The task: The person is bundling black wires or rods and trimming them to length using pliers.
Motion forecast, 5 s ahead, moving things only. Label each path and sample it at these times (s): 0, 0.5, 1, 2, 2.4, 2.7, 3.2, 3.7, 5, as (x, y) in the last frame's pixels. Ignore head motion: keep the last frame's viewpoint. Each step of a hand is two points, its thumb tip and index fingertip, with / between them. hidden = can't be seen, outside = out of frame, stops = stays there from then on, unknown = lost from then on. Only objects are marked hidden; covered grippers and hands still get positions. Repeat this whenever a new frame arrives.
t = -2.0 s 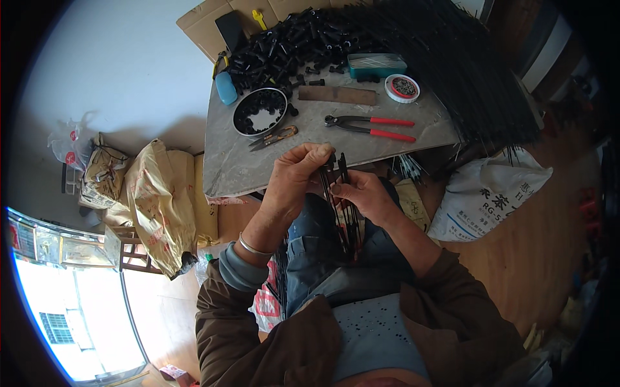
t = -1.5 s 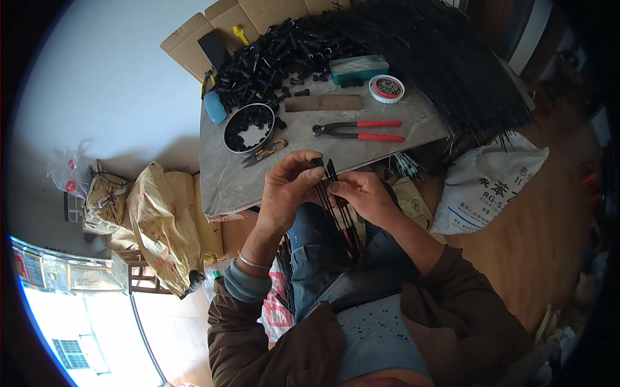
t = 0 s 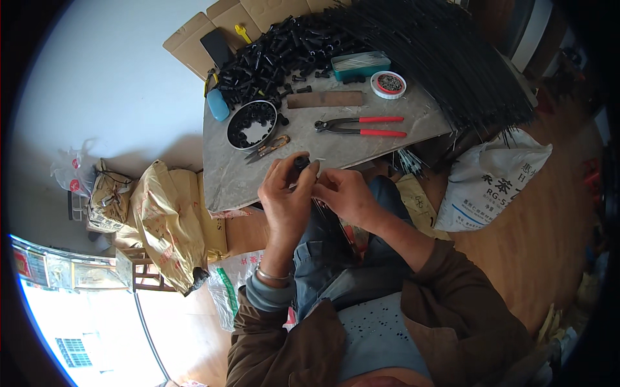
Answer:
black umbrella rib bundle with hub: (325, 212) (313, 214) (312, 218) (304, 232) (306, 232) (300, 233) (302, 232) (310, 231) (304, 242)
red-handled cutting pliers: (359, 126) (359, 126) (359, 126) (359, 126) (359, 126) (359, 126) (367, 114) (346, 173) (352, 228)
left hand: (311, 168)/(302, 155) (301, 186)/(298, 173) (304, 193)/(302, 187) (261, 189)/(295, 197) (266, 194)/(298, 207) (257, 201)/(294, 195) (265, 195)/(308, 193) (275, 191)/(316, 192) (271, 199)/(306, 208)
right hand: (312, 188)/(323, 194) (315, 199)/(319, 202) (312, 210)/(319, 213) (291, 184)/(297, 185) (291, 193)/(297, 199) (353, 132)/(360, 128) (367, 130)/(375, 126) (370, 167)/(358, 158) (367, 249)/(367, 242)

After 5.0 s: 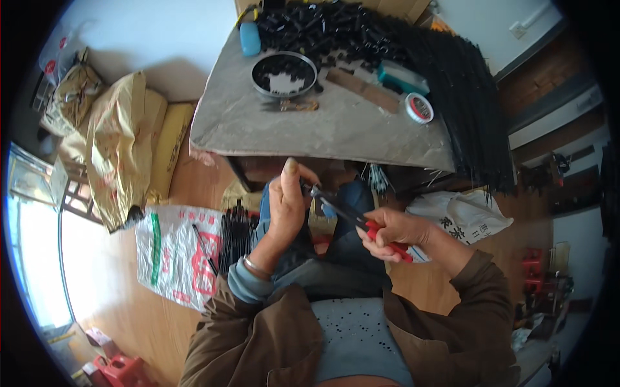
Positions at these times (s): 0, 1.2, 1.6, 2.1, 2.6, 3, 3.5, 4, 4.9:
black umbrella rib bundle with hub: (305, 221) (320, 231) (320, 231) (319, 230) (314, 234) (316, 230) (315, 223) (316, 218) (324, 217)
red-handled cutting pliers: (360, 222) (355, 236) (364, 236) (365, 238) (347, 242) (359, 221) (423, 96) (414, 93) (387, 141)
left hand: (290, 160)/(315, 185) (311, 175)/(333, 203) (312, 174)/(334, 203) (312, 173)/(333, 203) (307, 174)/(327, 202) (295, 164)/(317, 194) (293, 164)/(313, 196) (294, 162)/(314, 192) (307, 181)/(331, 162)
right hand: (370, 247)/(365, 240) (359, 237)/(347, 262) (358, 240)/(344, 251) (357, 237)/(344, 252) (333, 236)/(340, 263) (346, 224)/(348, 213) (422, 104)/(426, 105) (419, 106)/(420, 107) (379, 119)/(379, 137)

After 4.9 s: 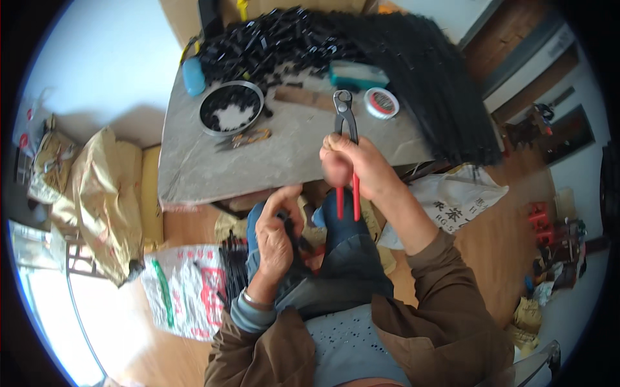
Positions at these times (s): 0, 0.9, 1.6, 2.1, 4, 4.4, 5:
black umbrella rib bundle with hub: (295, 250) (281, 253) (278, 247) (288, 257) (206, 217) (175, 296) hidden
red-handled cutting pliers: (347, 155) (290, 208) (288, 208) (335, 243) (317, 160) (338, 140) (351, 145)
left hand: (267, 221)/(294, 190) (250, 212)/(273, 186) (241, 201)/(273, 192) (268, 194)/(299, 216) (103, 189)/(134, 187) (123, 244)/(116, 238) (204, 233)/(190, 228)
right hand: (333, 133)/(338, 152) (274, 199)/(278, 212) (274, 205)/(276, 209) (318, 252)/(319, 254) (310, 173)/(326, 163) (319, 144)/(336, 129) (404, 68)/(411, 70)

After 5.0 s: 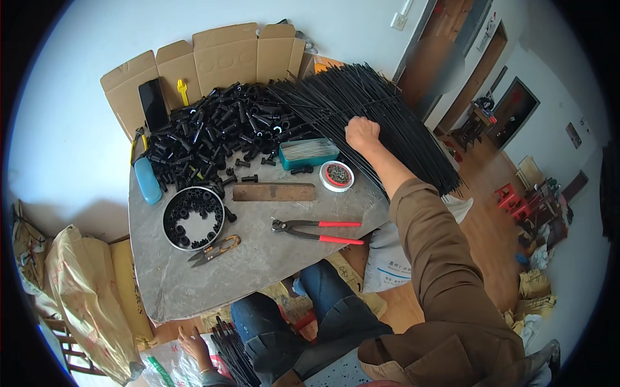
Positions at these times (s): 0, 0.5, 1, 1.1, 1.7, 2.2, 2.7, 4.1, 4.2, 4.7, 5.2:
bunch of black umbrella ribs: (362, 124) (381, 95) (388, 69) (386, 56) (259, 237) (255, 152) (229, 158) (239, 121) (225, 104) (205, 161) (246, 199)
left hand: (194, 329)/(179, 327) (184, 333)/(174, 328) (201, 341)/(195, 340) (219, 341)/(217, 339) (112, 182)/(146, 170) (50, 130)/(70, 136) (152, 131)/(174, 124) (270, 37)/(276, 83) (289, 41)/(278, 87) (176, 109)/(208, 116) (217, 127)/(235, 127)
right hand: (349, 128)/(355, 128) (376, 104)/(387, 92) (396, 74)/(397, 71) (399, 65)/(395, 59) (282, 198)/(285, 198) (334, 120)/(329, 108) (231, 170)/(238, 181) (255, 209)/(261, 213) (234, 194)/(240, 201) (236, 248)/(240, 252) (275, 275)/(266, 265)

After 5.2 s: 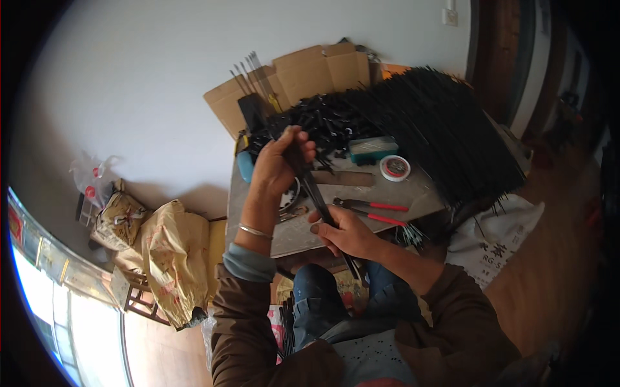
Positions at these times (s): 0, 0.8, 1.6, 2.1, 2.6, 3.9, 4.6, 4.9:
bunch of black umbrella ribs: (302, 172) (308, 165) (320, 158) (322, 165) (294, 211) (336, 213) (336, 204) (335, 204)
left hand: (284, 128)/(298, 127) (308, 143)/(324, 140) (325, 140)/(334, 138) (323, 140)/(335, 142) (312, 235)/(328, 235) (334, 243)/(327, 190) (341, 195)/(348, 188) (340, 195)/(347, 188)
right hand: (313, 225)/(312, 221) (388, 195)/(389, 189) (380, 133)/(385, 140) (360, 167)/(365, 156) (316, 192)/(315, 185) (330, 218)/(323, 222) (371, 145)/(373, 144) (372, 144)/(373, 144)

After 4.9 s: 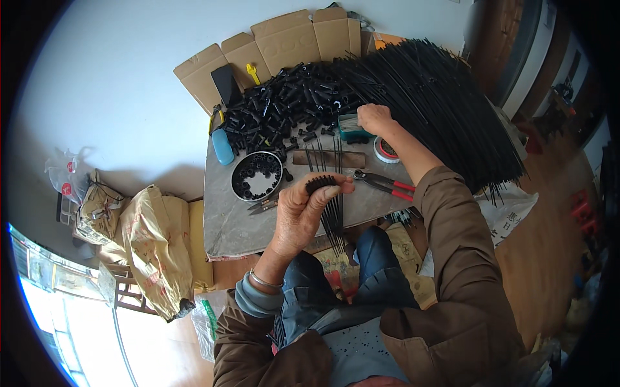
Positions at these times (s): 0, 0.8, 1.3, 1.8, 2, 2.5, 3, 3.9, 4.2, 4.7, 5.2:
bunch of black umbrella ribs: (328, 199) (332, 200) (332, 202) (333, 204) (333, 204) (337, 205) (340, 210) (338, 206) (338, 194) (345, 195) (339, 202)
thin metal wire: hidden hidden (342, 175) (341, 175) (342, 176) (347, 177) (347, 183) hidden hidden (369, 165) (371, 199)
left hand: (335, 189)/(343, 178) (335, 186)/(343, 174) (333, 185)/(340, 174) (335, 185)/(341, 175) (335, 186)/(344, 177) (340, 187)/(347, 177) (349, 197)/(350, 181) (352, 223)/(347, 193) (352, 234)/(343, 190) (355, 230)/(339, 185) (351, 241)/(340, 195)
right hand: (364, 119)/(364, 119) (363, 101)/(363, 101) (354, 175)/(349, 171) (354, 174)/(346, 169) (355, 174)/(346, 169) (361, 175)/(352, 169) (352, 192)/(353, 174) (316, 184)/(323, 177) (328, 151)/(319, 133) (366, 117)/(367, 116) (373, 111)/(375, 111)

